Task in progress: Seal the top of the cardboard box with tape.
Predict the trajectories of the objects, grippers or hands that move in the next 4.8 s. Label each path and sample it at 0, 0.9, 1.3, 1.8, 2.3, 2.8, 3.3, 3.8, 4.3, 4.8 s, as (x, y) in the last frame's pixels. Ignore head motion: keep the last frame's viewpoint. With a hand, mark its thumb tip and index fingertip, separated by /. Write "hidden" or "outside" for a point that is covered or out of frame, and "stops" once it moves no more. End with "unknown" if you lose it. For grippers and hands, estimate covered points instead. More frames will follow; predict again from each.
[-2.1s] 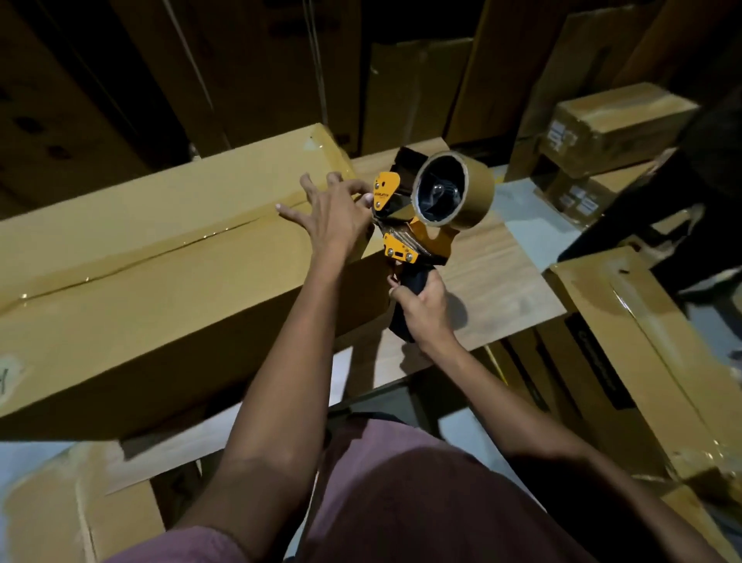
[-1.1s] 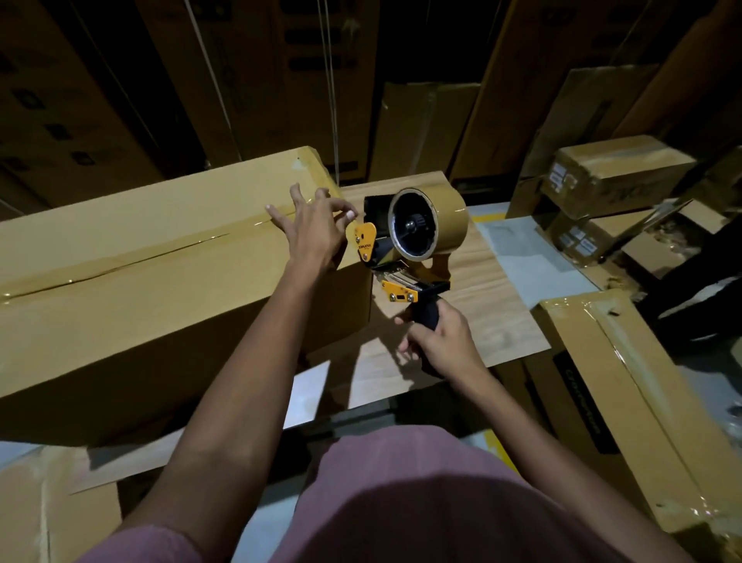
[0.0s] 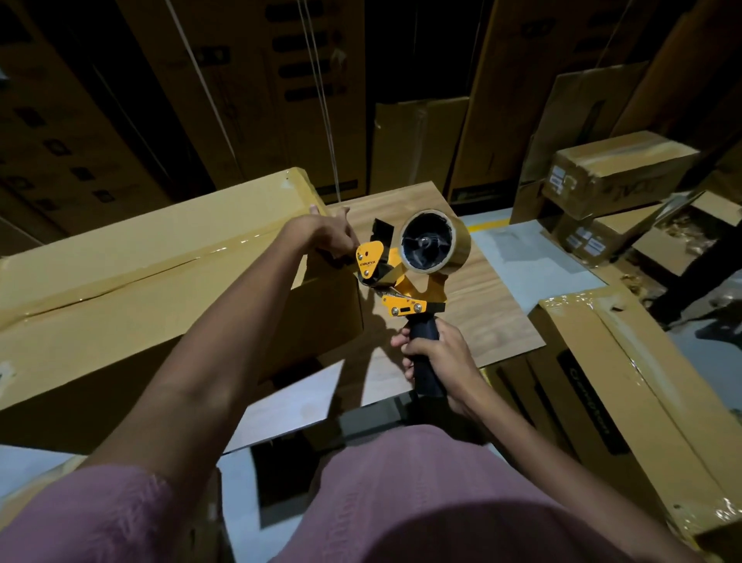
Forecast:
orange and black tape dispenser: (412, 281) (358, 264) (338, 278) (329, 284) (330, 303) (332, 302) (418, 292) (316, 234) stops
long taped cardboard box: (156, 302) (156, 302) (156, 302) (156, 302) (156, 302) (156, 302) (156, 302) (156, 302) (180, 302) (184, 299)
left hand: (347, 261)/(351, 250) (346, 255)/(352, 260) (353, 258)/(356, 230) (351, 248)/(348, 232) (370, 277)/(361, 262) (360, 273)/(367, 260) (377, 273)/(340, 202) (355, 252)/(336, 223) (346, 260)/(336, 230) (346, 267)/(324, 209)
right hand: (403, 349)/(404, 336) (413, 352)/(412, 342) (408, 355)/(406, 349) (405, 358)/(402, 352) (412, 375)/(409, 367) (399, 362)/(400, 358) (404, 314)/(406, 319) (382, 274)/(386, 275) (349, 242)/(348, 243) (362, 238)/(345, 249)

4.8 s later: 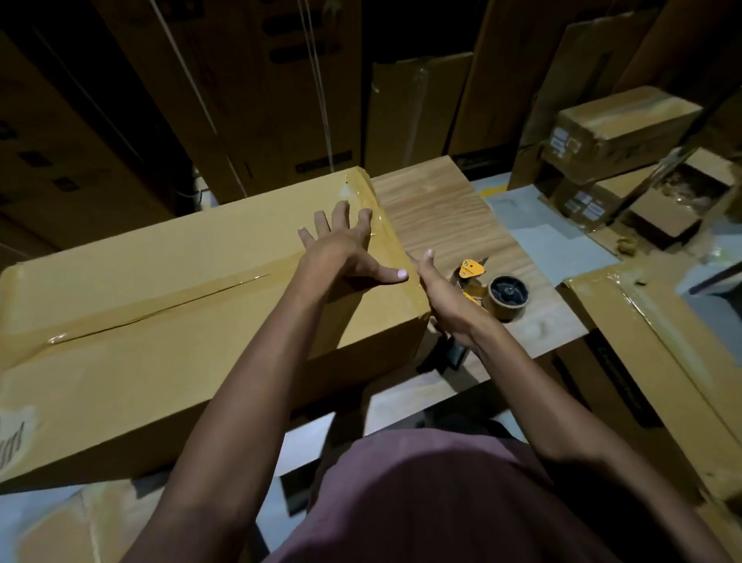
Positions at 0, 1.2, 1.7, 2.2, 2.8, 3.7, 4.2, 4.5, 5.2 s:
long taped cardboard box: (209, 319) (211, 325) (211, 325) (211, 325) (211, 325) (211, 325) (211, 325) (211, 325) (228, 319)
left hand: (403, 278)/(364, 207) (373, 280)/(355, 194) (371, 280)/(353, 192) (372, 278)/(353, 192) (374, 278)/(352, 196) (380, 270)/(347, 200) (378, 262)/(343, 212) (364, 253)/(344, 224) (221, 309)/(194, 291)
right hand: (421, 245)/(393, 253) (366, 184)/(370, 194) (361, 186)/(346, 221) (362, 191)/(351, 224) (359, 175)/(355, 208) (377, 223)/(375, 250) (421, 275)/(414, 259) (423, 280)/(413, 253) (426, 286)/(414, 278)

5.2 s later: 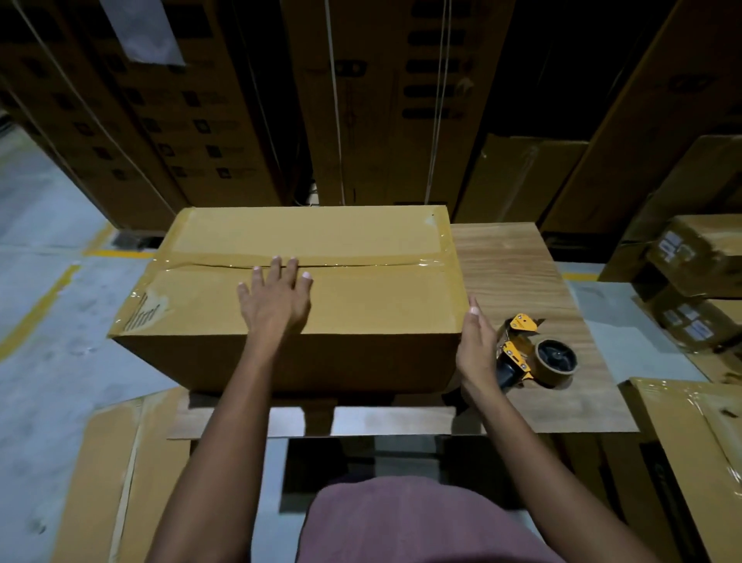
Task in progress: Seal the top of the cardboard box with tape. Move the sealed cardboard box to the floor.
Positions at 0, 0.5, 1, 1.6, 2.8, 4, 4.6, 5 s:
long taped cardboard box: (304, 290) (309, 288) (314, 269) (321, 272) (659, 435) outside outside outside
left hand: (306, 272)/(292, 254) (209, 281)/(192, 287) (246, 295)/(230, 309) (271, 227)/(246, 245) (519, 326)/(460, 371) outside outside outside
right hand: (471, 308)/(464, 303) (301, 347)/(324, 302) (374, 273)/(381, 257) (347, 299)/(411, 300) outside outside outside outside

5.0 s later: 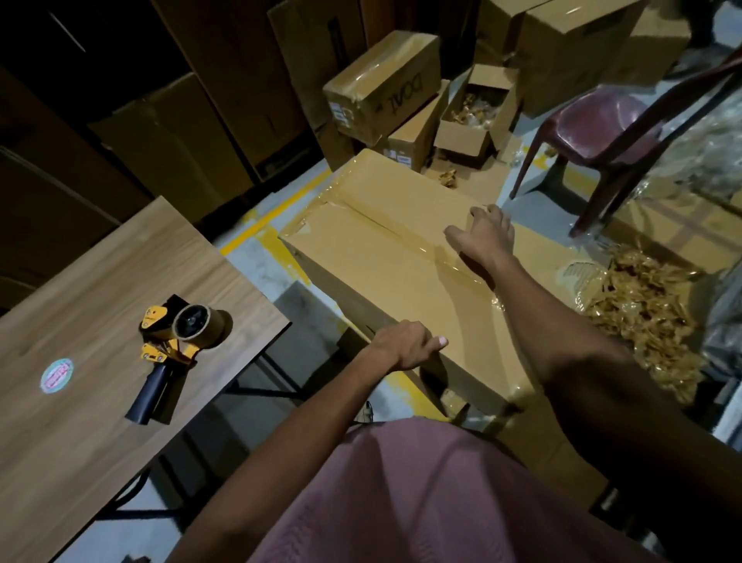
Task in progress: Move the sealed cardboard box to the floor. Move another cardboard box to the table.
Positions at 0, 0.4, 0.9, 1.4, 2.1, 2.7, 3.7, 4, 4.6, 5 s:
long taped cardboard box: (423, 273) (444, 271) (345, 279) stops
left hand: (444, 336)/(412, 354) (350, 332)/(344, 360) (184, 430)/(211, 441) outside outside outside outside outside outside outside
right hand: (448, 231)/(473, 212) (382, 297)/(404, 265) (191, 393)/(191, 377) outside outside outside outside outside outside outside

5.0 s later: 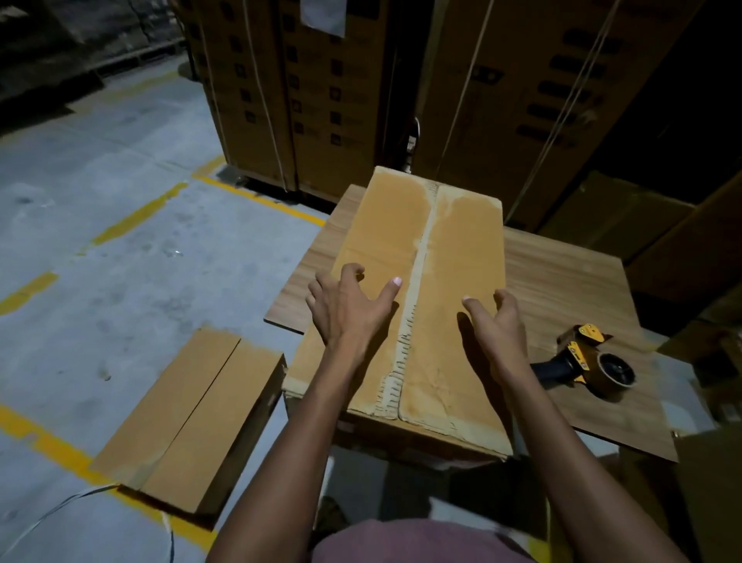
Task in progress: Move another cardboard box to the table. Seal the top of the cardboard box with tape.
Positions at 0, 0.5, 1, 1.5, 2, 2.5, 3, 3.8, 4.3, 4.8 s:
orange and black tape dispenser: (586, 362) (586, 362) (586, 362) (586, 370) (586, 336) (585, 240) (594, 244) (505, 178) (504, 185) (493, 187)
boAt cardboard box with torn seam: (412, 308) (432, 281) (460, 270) (453, 270) (450, 265) (454, 266) (468, 293) (502, 327) stops
left hand: (394, 277)/(359, 270) (434, 263)/(400, 251) (475, 256)/(451, 235) (494, 266)/(488, 260) (490, 266)/(475, 248) (480, 260)/(442, 245) (520, 281)/(486, 282) (448, 130)/(461, 154) (436, 150)/(447, 154) (429, 133)/(432, 155)
right hand: (468, 296)/(500, 288) (484, 271)/(521, 257) (544, 224)/(548, 230) (560, 360)/(559, 368) (587, 321)/(588, 322) (559, 276)/(571, 268) (581, 281)/(587, 282) (481, 199)/(487, 200) (472, 198)/(479, 203) (469, 194)/(476, 198)

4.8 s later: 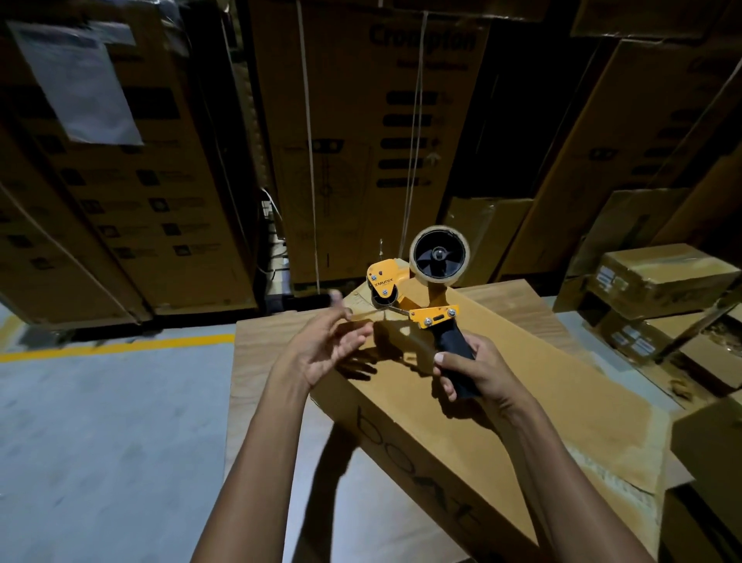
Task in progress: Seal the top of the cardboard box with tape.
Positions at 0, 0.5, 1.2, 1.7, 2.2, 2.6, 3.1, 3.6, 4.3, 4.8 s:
orange and black tape dispenser: (424, 300) (427, 305) (380, 270) (372, 268) (374, 278) (374, 278) (373, 274) (388, 283) (394, 296) (417, 316)
left hand: (342, 293)/(357, 314) (375, 325)/(370, 314) (330, 279)/(337, 275) (332, 292)/(339, 285) (344, 297)/(347, 295) (343, 293)/(352, 301) (346, 299)/(355, 301) (351, 282)/(347, 308) (349, 290)/(349, 294) (367, 290)/(359, 286)
right hand: (431, 355)/(436, 351) (436, 359)/(438, 354) (397, 316)/(401, 310) (396, 313)/(400, 302) (395, 324)/(399, 319) (396, 325)/(399, 319) (384, 306)/(388, 312) (401, 317)/(405, 325) (407, 332)/(412, 330) (434, 351)/(442, 353)

